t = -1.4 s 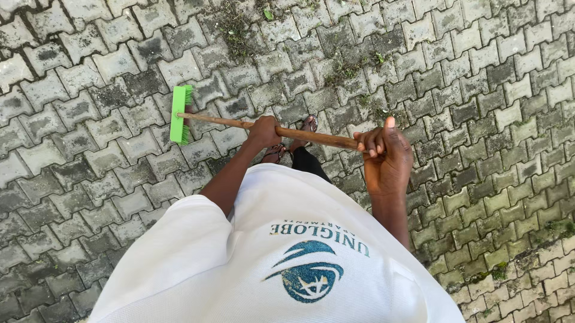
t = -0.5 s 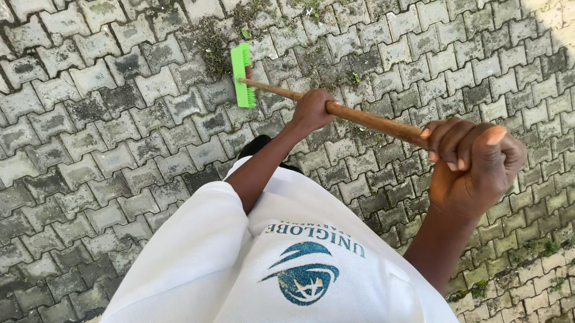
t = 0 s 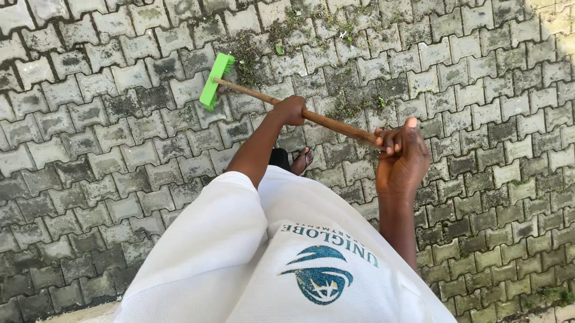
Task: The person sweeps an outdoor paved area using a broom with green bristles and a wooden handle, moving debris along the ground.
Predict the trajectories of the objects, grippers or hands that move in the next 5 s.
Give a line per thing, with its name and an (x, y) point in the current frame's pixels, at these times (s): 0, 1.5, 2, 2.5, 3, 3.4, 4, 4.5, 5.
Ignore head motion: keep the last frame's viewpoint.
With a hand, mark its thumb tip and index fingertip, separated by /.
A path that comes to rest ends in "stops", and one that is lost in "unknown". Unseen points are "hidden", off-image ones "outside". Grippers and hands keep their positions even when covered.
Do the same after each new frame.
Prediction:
green broom with wooden handle: (308, 115) (362, 77) (334, 81) (293, 109) (437, 134) (354, 139) (423, 139) (356, 157) (405, 103)
left hand: (300, 120)/(301, 115) (363, 94)/(362, 92) (330, 97)/(329, 90) (285, 118)/(285, 112) (432, 131)/(430, 126) (339, 137)/(340, 133) (409, 132)/(405, 130) (347, 162)/(339, 153) (408, 107)/(397, 108)
right hand: (411, 125)/(402, 148) (465, 72)/(446, 112) (453, 86)/(433, 122) (380, 113)/(371, 137) outside/(534, 232) (490, 177)/(471, 193) outside/(545, 249) (497, 176)/(487, 199) (511, 168)/(490, 191)

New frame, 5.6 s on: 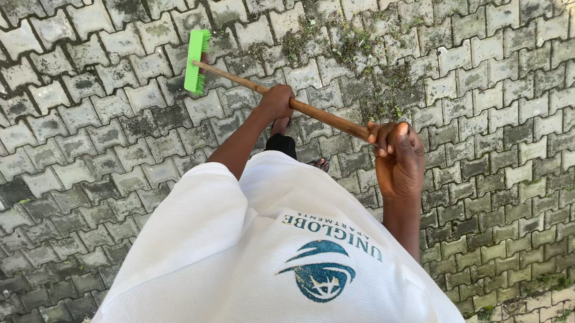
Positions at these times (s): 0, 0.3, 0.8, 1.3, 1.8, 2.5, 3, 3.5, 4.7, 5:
green broom with wooden handle: (297, 105) (317, 87) (445, 85) (324, 62) (418, 60) (378, 51) (502, 89) (396, 96) (352, 96) (415, 77)
left hand: (289, 110)/(289, 105) (310, 100)/(310, 98) (441, 99)/(437, 96) (309, 74)/(309, 68) (403, 83)/(403, 79) (352, 65)/(354, 61) (482, 112)/(474, 103) (362, 105)/(364, 102) (326, 108)/(329, 106) (389, 92)/(385, 92)
right hand: (403, 128)/(393, 151) (430, 92)/(424, 114) outside/(538, 175) (436, 72)/(421, 98) (573, 100)/(513, 136) (522, 73)/(484, 100) outside/(558, 99) (558, 145)/(528, 166) (493, 122)/(467, 150) outside/(560, 119)

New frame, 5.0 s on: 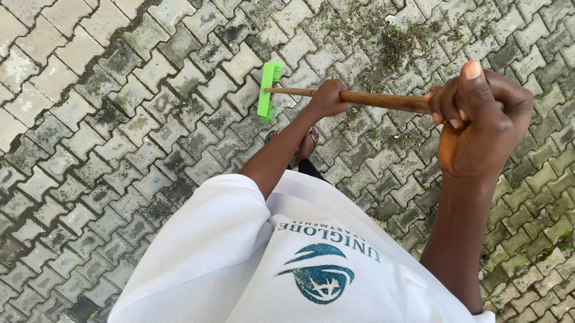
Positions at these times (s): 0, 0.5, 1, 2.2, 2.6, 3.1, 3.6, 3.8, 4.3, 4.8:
green broom with wooden handle: (348, 96) (332, 90) (287, 39) outside outside outside outside outside outside outside
left hand: (343, 101)/(340, 102) (347, 87)/(335, 90) (277, 58)/(277, 58) (327, 9)/(327, 4) (360, 6)/(360, 1) outside (302, 3)/outside (368, 2)/outside outside (373, 2)/(375, 1)
right hand: (468, 71)/(455, 122) (393, 151)/(393, 167) (383, 2)/(379, 43) outside outside outside outside outside outside outside

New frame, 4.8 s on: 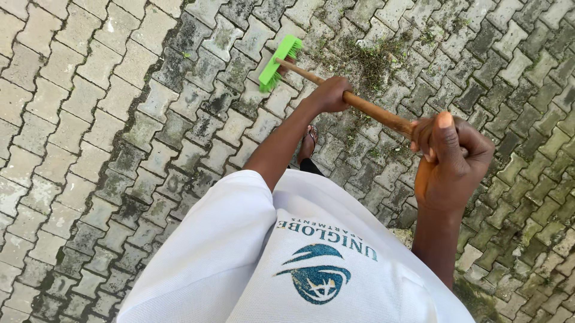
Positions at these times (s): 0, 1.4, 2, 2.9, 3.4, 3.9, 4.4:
green broom with wooden handle: (351, 99) (441, 63) (477, 60) (491, 65) (451, 16) outside outside
left hand: (343, 102)/(344, 101) (418, 79)/(411, 81) (438, 79)/(441, 81) (452, 85)/(454, 84) (415, 44)/(413, 44) (399, 29)/(399, 26) outside
right hand: (444, 121)/(428, 162) outside outside outside outside outside outside

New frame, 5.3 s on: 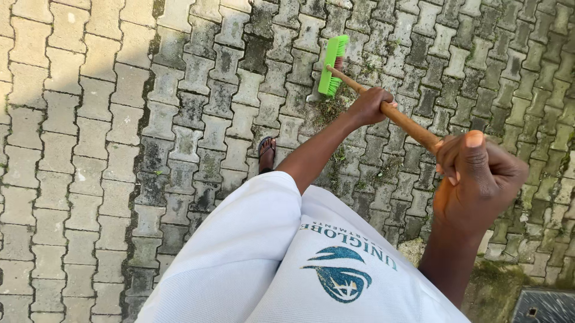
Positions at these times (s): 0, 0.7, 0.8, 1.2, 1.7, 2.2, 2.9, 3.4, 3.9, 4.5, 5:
green broom with wooden handle: (389, 110) (290, 134) (318, 135) (388, 125) (328, 118) (377, 78) (371, 21) outside outside outside outside
left hand: (391, 111)/(387, 112) (280, 138)/(280, 133) (309, 139)/(306, 134) (385, 124)/(383, 125) (315, 122)/(317, 117) (365, 90)/(368, 91) (348, 55)/(348, 54) outside outside outside (299, 32)/(299, 28)
right hand: (484, 134)/(451, 175) (390, 136)/(388, 159) (438, 140)/(434, 166) (538, 180)/(501, 218) (447, 140)/(435, 169) (516, 105)/(477, 130) outside outside outside outside outside

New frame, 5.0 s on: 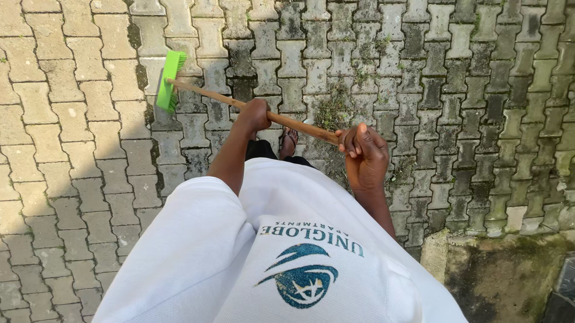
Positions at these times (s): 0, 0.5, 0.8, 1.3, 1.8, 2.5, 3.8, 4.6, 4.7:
green broom with wooden handle: (274, 118) (410, 120) (366, 103) (381, 78) outside outside outside outside outside
left hand: (271, 121)/(270, 116) (408, 112)/(396, 117) (355, 102)/(351, 102) (368, 88)/(372, 89) outside/(306, 7) outside outside (284, 13)/(284, 5) (325, 21)/(325, 16)
right hand: (365, 126)/(361, 152) outside/(537, 211) (542, 125)/(503, 164) (531, 61)/(504, 111) outside outside outside outside outside

